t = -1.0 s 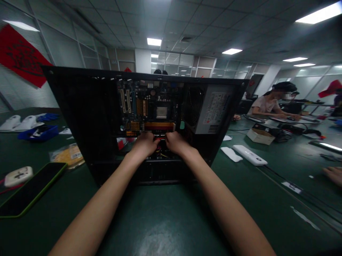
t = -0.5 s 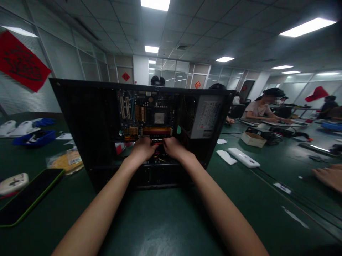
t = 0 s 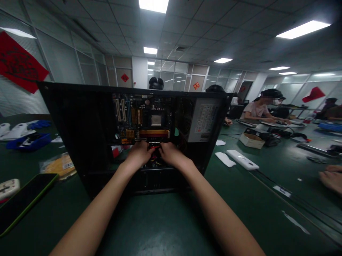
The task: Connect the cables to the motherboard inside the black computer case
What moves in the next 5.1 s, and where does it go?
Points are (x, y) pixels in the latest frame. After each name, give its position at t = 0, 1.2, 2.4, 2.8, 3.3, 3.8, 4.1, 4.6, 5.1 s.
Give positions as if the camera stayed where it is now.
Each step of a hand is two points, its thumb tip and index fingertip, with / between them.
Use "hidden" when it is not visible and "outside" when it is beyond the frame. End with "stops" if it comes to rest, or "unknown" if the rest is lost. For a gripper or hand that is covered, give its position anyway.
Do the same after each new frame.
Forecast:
left hand: (154, 149)/(151, 151) (152, 148)/(150, 149) (154, 148)/(150, 149) (154, 148)/(149, 149) (154, 149)/(150, 150) (148, 145)/(148, 149) (148, 144)/(147, 148) (148, 145)/(147, 147) (148, 147)/(149, 147)

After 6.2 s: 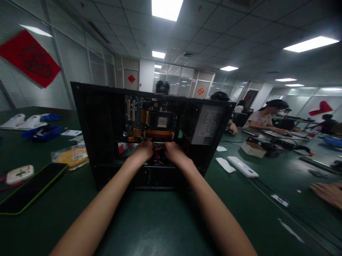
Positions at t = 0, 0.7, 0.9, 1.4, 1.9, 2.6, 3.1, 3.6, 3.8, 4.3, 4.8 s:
left hand: (152, 146)/(153, 148) (152, 147)/(153, 149) (152, 146)/(153, 150) (152, 145)/(153, 149) (153, 144)/(153, 148) (153, 147)/(152, 149) (157, 148)/(153, 149) stops

